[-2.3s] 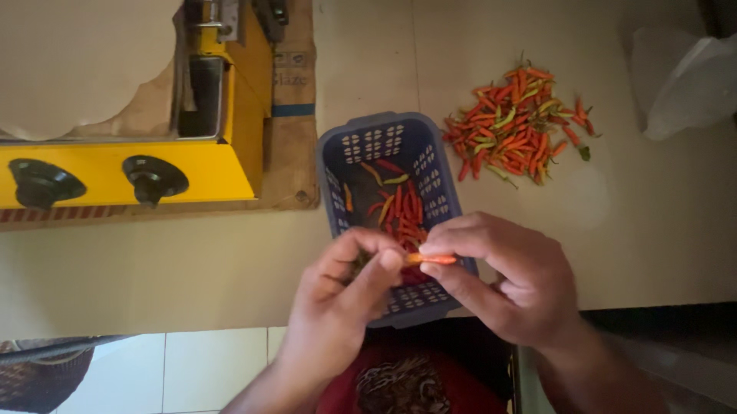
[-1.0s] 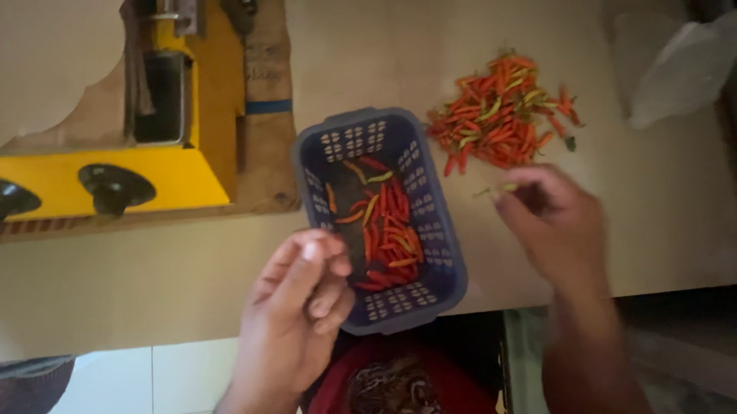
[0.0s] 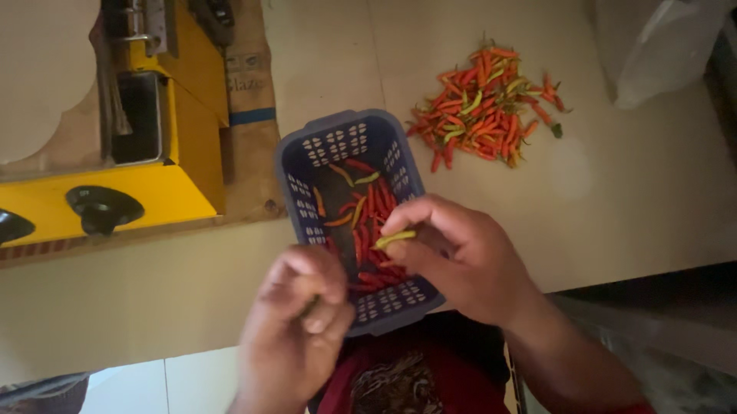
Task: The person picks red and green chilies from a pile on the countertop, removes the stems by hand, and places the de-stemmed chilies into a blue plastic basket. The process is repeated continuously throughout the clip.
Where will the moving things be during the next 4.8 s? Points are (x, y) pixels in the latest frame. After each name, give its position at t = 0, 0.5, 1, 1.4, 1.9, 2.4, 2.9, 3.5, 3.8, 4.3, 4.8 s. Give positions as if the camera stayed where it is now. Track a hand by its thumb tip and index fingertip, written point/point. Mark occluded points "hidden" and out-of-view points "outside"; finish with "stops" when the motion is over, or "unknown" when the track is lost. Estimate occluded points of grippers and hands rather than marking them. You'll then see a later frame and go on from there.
bunch of green chili stems: (309, 306) (248, 282) (298, 273) (342, 265) (333, 274) (323, 284) (318, 291) (246, 294) (209, 296) (244, 297) (292, 278)
light green chili: (395, 238) (372, 219) stops
pair of red chilies: hidden hidden (484, 186) (401, 255) (392, 264) (385, 286) (379, 281) (370, 228) hidden hidden hidden
small orange chili: hidden hidden (440, 193) (440, 193) (440, 193) (440, 193) (440, 193) (440, 193) (440, 193) (467, 175) (367, 249)
left hand: (306, 282)/(316, 277) (223, 263)/(245, 260) (351, 262)/(357, 254) (381, 259)/(379, 260) (314, 252)/(323, 257) (345, 282)/(357, 270) (349, 279)/(352, 288) (297, 260)/(312, 267) (190, 270)/(208, 268) (229, 264)/(253, 266) (350, 248)/(356, 247)
right hand: (398, 251)/(390, 228) (436, 161)/(454, 167) (495, 209)/(500, 194) (412, 263)/(417, 253) (405, 275)/(412, 259) (413, 298)/(412, 284) (409, 289)/(400, 275) (391, 235)/(381, 198) (479, 157)/(477, 143) (477, 186)/(474, 166) (393, 236)/(374, 234)

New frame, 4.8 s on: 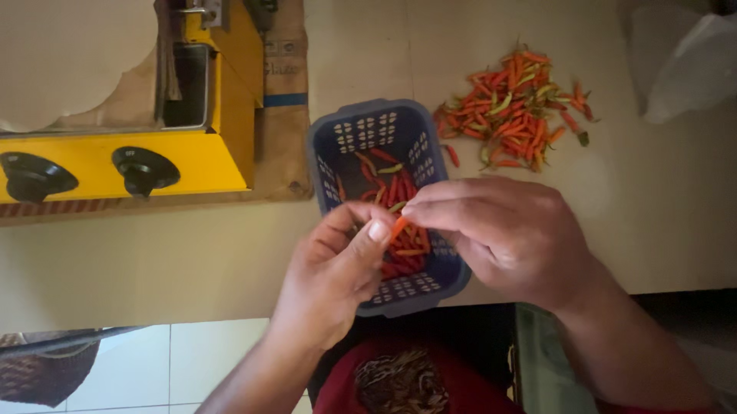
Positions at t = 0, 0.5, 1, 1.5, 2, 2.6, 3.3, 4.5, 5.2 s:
bunch of green chili stems: (322, 250) (367, 238) (362, 235) (338, 259) hidden hidden (278, 245) hidden (304, 241)
small orange chili: (398, 227) (420, 226) (395, 176) hidden hidden hidden hidden hidden hidden
red chili: (453, 155) (453, 155) (453, 155) (453, 155) (473, 154) (392, 239) hidden hidden hidden
left hand: (381, 225)/(386, 225) (399, 232)/(401, 237) (352, 194)/(384, 206) (324, 208)/(345, 237) (374, 236)/(380, 227) (365, 234)/(371, 241) (252, 219)/(277, 225) (404, 221)/(417, 233) (278, 212)/(309, 224)
right hand: (427, 215)/(411, 209) (442, 215)/(437, 213) (496, 157)/(480, 180) (492, 123)/(491, 118) (469, 163)/(474, 148) (415, 252)/(403, 232) (449, 140)/(440, 132) (422, 149)/(432, 130) (440, 124)/(428, 113)

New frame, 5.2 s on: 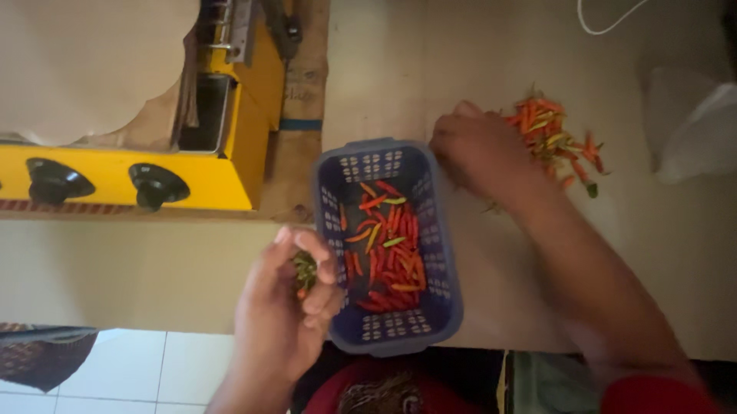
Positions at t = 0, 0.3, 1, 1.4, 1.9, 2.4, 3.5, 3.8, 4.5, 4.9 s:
bunch of green chili stems: (303, 271) (312, 269) (317, 272) (337, 259) (324, 268) (312, 277) (339, 254) (346, 248) (299, 269) (277, 273)
red chili: hidden hidden (443, 124) (387, 239) (378, 247) hidden hidden hidden hidden hidden
orange-red chili: hidden hidden hidden hidden hidden hidden (416, 194) (390, 213) hidden hidden
left hand: (282, 240)/(310, 256) (297, 231)/(324, 253) (311, 236)/(328, 246) (360, 249)/(367, 247) (356, 257)/(364, 253) (293, 252)/(317, 268) (392, 239)/(399, 230) (380, 239)/(386, 234) (284, 238)/(306, 251) (264, 240)/(284, 256)
right hand: (449, 165)/(438, 154) (457, 162)/(440, 152) (448, 133)/(444, 120) (402, 239)/(392, 231) (393, 248)/(380, 239) (470, 135)/(464, 123) (421, 204)/(420, 185) (399, 225)/(396, 208) (455, 169)/(459, 164) (401, 240)/(397, 233)

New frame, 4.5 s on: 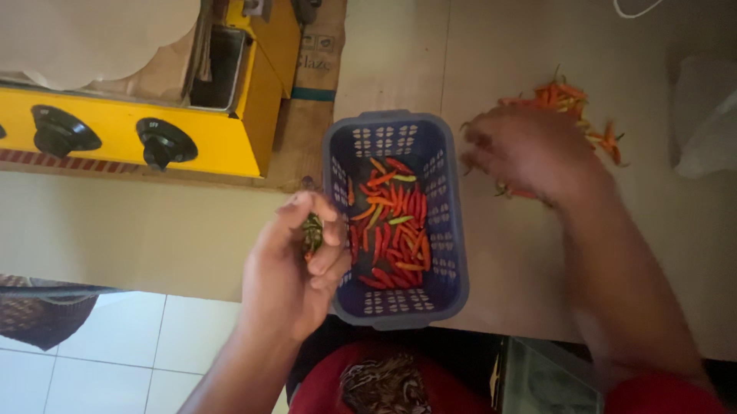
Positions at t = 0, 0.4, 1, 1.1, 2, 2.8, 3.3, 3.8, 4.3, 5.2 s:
bunch of green chili stems: (312, 232) (291, 234) (262, 252) (264, 255) hidden (304, 228) (364, 208) (359, 219) (340, 224) (308, 233)
small orange chili: hidden hidden hidden hidden hidden hidden (405, 178) (400, 189) (398, 201) hidden
left hand: (298, 201)/(320, 216) (278, 201)/(298, 218) (250, 216)/(271, 233) (256, 217)/(275, 232) (352, 210)/(366, 210) (282, 183)/(309, 206) (384, 201)/(394, 195) (388, 213)/(393, 204) (386, 228)/(392, 234) (291, 203)/(314, 231)
right hand: (471, 146)/(476, 141) (412, 215)/(408, 208) (403, 212)/(373, 195) (392, 211)/(356, 188) (387, 202)/(381, 188) (478, 170)/(486, 166) (406, 188)/(411, 176) (404, 199)/(404, 189) (407, 210)/(406, 208) (481, 118)/(489, 112)

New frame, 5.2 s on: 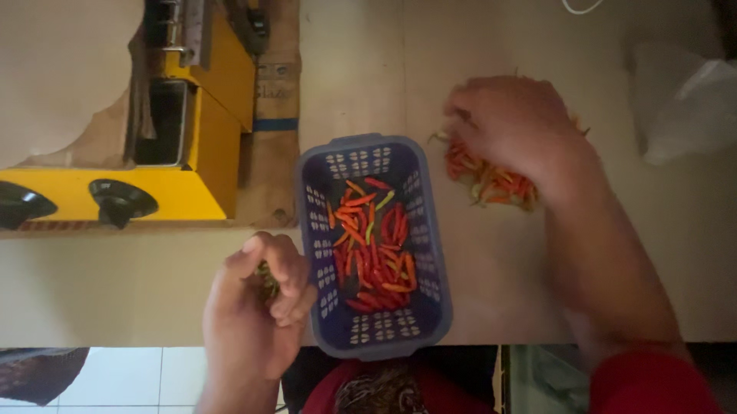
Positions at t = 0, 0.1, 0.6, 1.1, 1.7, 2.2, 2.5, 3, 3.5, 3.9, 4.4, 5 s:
bunch of green chili stems: (267, 279) (267, 277) (293, 268) (323, 249) (272, 279) (300, 263) (316, 254) (303, 268) (292, 281) (316, 278) (321, 262) (290, 295)
yellow-green chili: hidden hidden (442, 114) (389, 196) (373, 286) stops
red chili: hidden hidden (407, 106) (407, 106) (407, 106) (416, 105) (365, 216) (357, 215) hidden hidden hidden hidden
pale green chili: hidden hidden hidden hidden hidden hidden hidden hidden hidden (444, 94) (371, 228) (387, 201)
left hand: (246, 250)/(273, 276) (244, 246)/(276, 271) (286, 234)/(304, 239) (352, 236)/(365, 236) (245, 251)/(278, 265) (302, 239)/(314, 233) (344, 247)/(348, 237) (338, 272)/(349, 270) (271, 245)/(302, 270) (311, 237)/(330, 245) (350, 249)/(356, 252) (275, 275)/(292, 288)
right hand: (442, 130)/(449, 122) (455, 144)/(462, 130) (459, 113)/(454, 105) (394, 200)/(385, 182) (435, 110)/(424, 91) (410, 126)/(414, 115) (369, 224)/(369, 214) (359, 206)/(359, 212) (457, 96)/(455, 89) (446, 96)/(452, 87) (363, 248)/(365, 238) (407, 194)/(396, 168)

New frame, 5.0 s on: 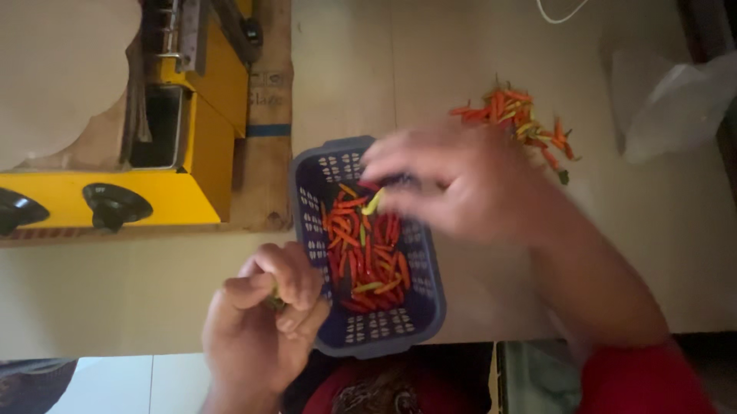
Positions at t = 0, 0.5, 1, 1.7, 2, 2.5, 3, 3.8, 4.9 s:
bunch of green chili stems: (278, 296) (288, 278) (284, 279) (278, 280) (276, 281) (283, 272) hidden hidden (292, 278)
plump red chili: hidden (483, 107) (431, 159) (349, 224) hidden hidden hidden hidden hidden
pair of orange-red chilies: hidden hidden hidden hidden hidden (470, 114) (395, 188) (338, 252) (346, 265)
left hand: (261, 276)/(279, 288) (274, 247)/(297, 260) (346, 231)/(355, 229) (315, 255)/(328, 252) (253, 251)/(283, 275) (268, 244)/(293, 257) (332, 237)/(339, 238) (282, 246)/(277, 246) (320, 268)/(324, 265)
right hand: (391, 192)/(380, 167) (486, 119)/(478, 114) (446, 164)/(446, 150) (355, 229)/(349, 216) (453, 90)/(451, 79) (476, 126)/(464, 114) (408, 204)/(398, 183) (346, 258)/(328, 244) (365, 282)/(366, 273)

